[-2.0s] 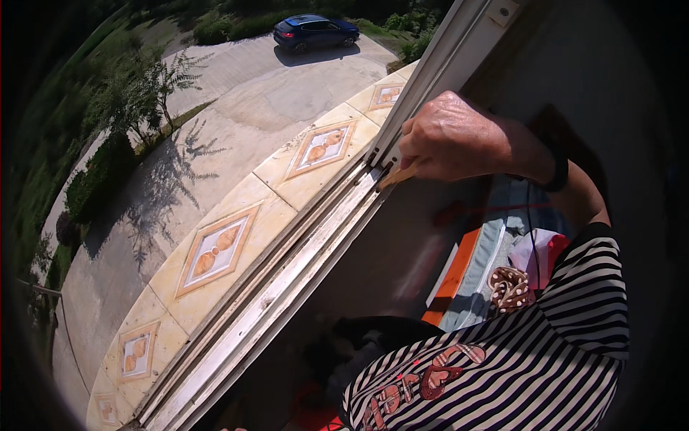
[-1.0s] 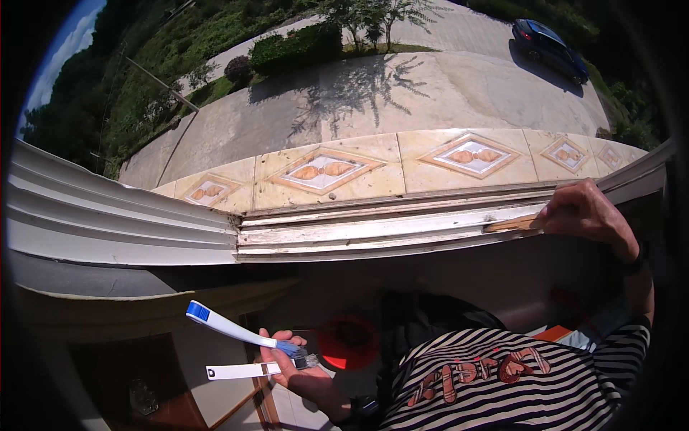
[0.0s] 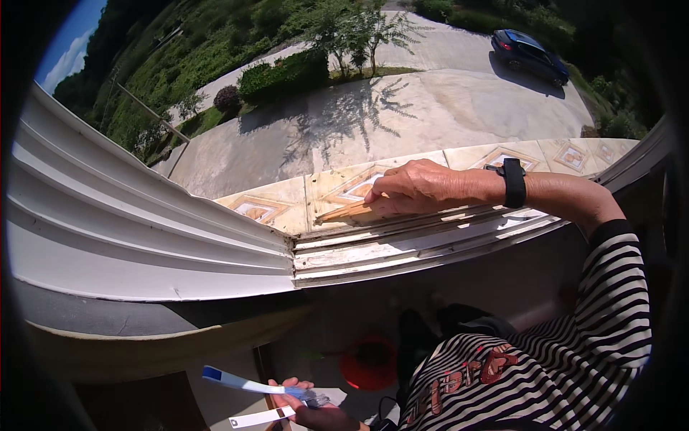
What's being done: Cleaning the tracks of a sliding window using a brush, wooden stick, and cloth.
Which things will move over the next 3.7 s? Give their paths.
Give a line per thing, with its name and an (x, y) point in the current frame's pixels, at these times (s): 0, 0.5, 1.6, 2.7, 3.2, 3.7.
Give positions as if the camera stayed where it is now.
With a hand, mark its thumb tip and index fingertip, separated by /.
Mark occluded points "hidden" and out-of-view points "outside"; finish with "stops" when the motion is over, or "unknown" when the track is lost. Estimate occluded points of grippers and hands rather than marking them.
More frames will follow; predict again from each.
thin wooden stick: (351, 210) (436, 144) (579, 352) hidden hidden hidden
pair of white and blue cleaning brushes: (269, 399) (311, 335) (555, 368) hidden hidden hidden
left hand: (284, 397)/(270, 383) (343, 342)/(336, 321) (535, 376)/(532, 370) (536, 319)/(527, 308) (451, 376)/(439, 376) (395, 397)/(393, 399)
right hand: (382, 192)/(375, 184) (463, 166)/(457, 139) (569, 373)/(567, 358) (585, 375)/(586, 376) (573, 369)/(573, 370) (612, 330)/(611, 331)

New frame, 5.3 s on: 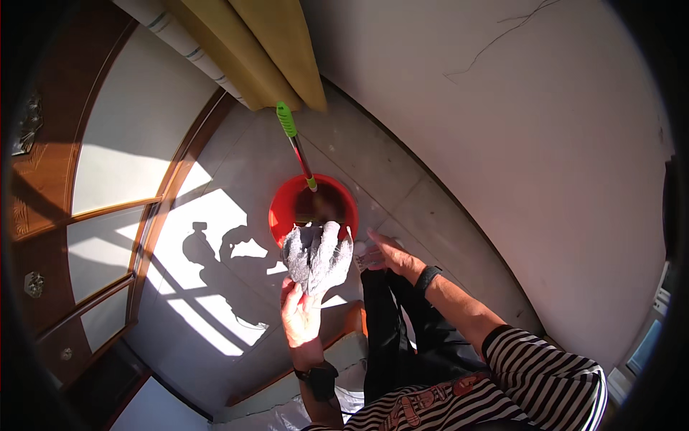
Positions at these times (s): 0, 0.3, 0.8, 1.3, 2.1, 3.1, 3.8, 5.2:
gray cleaning cloth: (317, 256) (310, 295) (302, 239) (303, 298) (297, 273) (256, 273) (264, 282) (657, 189)
left hand: (297, 289)/(296, 275) (278, 348)/(279, 339) (287, 272)/(299, 264) (281, 262)/(291, 244) (267, 295)/(286, 268) (250, 288)/(258, 253) (228, 314)/(269, 260) (656, 194)/(656, 175)
right hand: (372, 235)/(366, 241) (315, 246)/(309, 240) (297, 277)/(281, 263) (335, 355)/(285, 347) (298, 229)/(280, 234) (292, 207)/(285, 211) (227, 228)/(220, 200) (583, 320)/(575, 311)

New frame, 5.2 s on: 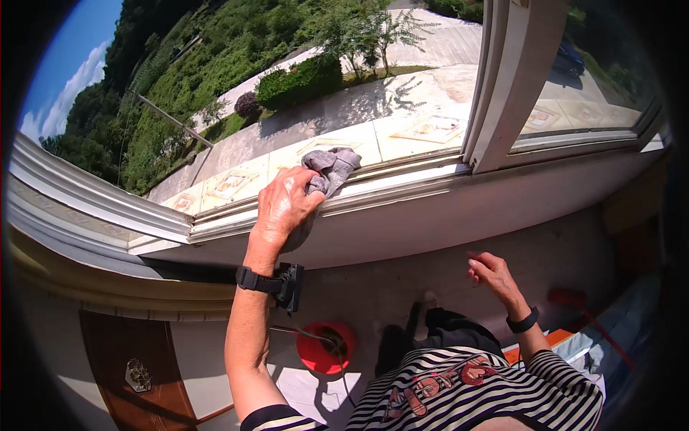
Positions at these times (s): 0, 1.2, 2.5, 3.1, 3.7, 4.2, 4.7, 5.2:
gray cleaning cloth: (328, 175) (341, 147) (188, 184) (246, 139) (164, 263) (142, 251) (136, 262) (156, 257)
left hand: (318, 194)/(314, 178) (181, 229)/(148, 221) (159, 235)/(138, 252) (183, 234)/(152, 240) (162, 268)/(152, 262) (129, 250)/(127, 251) (129, 257)/(127, 254) (153, 260)/(151, 249)
right hand: (475, 261)/(470, 259) (373, 162)/(354, 131) (166, 184)/(166, 174) (234, 143)/(227, 140) (168, 216)/(159, 192) (162, 224)/(164, 182) (177, 224)/(189, 182) (179, 219)/(187, 180)

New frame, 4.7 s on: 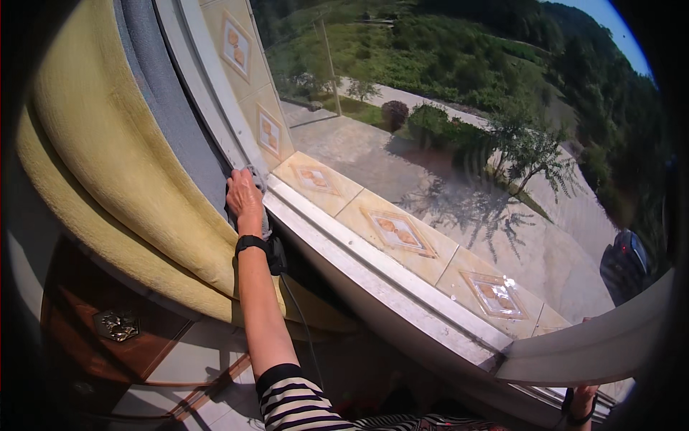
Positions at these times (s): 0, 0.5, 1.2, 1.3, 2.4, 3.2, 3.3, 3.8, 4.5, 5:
gray cleaning cloth: (254, 199) (337, 266) (288, 222) (302, 231) (551, 408) (570, 379) (569, 378) (537, 362) (524, 346) (530, 361)
left hand: (250, 184)/(249, 175) (327, 265)/(338, 246) (283, 214)/(281, 200) (292, 224)/(291, 208) outside/(521, 395) (526, 350)/(493, 310) (533, 365)/(491, 314) (529, 363)/(497, 314) (522, 362)/(491, 318) (521, 350)/(495, 309)
right hand: (568, 374)/(588, 328) (569, 368)/(588, 323) (561, 380)/(584, 337) (560, 380)/(582, 337) (546, 424)/(571, 384) (570, 389)/(572, 383) (569, 392)/(572, 383) (539, 368)/(540, 356) (522, 358)/(526, 345) (518, 384)/(522, 372)

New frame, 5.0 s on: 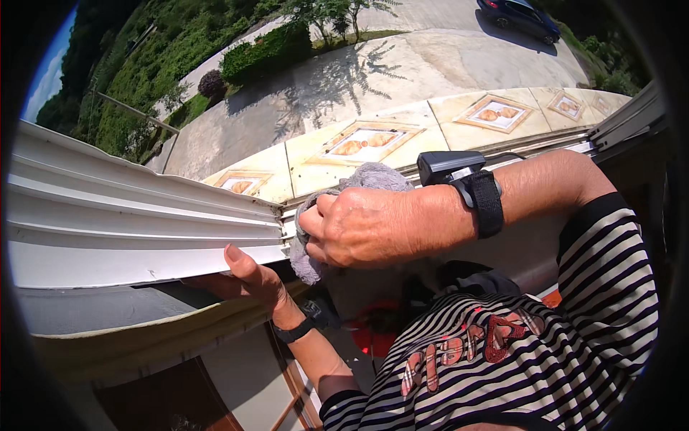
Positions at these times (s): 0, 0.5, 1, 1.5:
gray cleaning cloth: (339, 210) (404, 195) (405, 197) (416, 192)
left hand: (225, 251)/(175, 243) (237, 238)/(180, 240) (231, 247)/(178, 237) (232, 247)/(183, 234)
right hand: (352, 245)/(341, 230) (408, 171)/(418, 144) (288, 234)/(290, 206) (390, 234)/(385, 211)

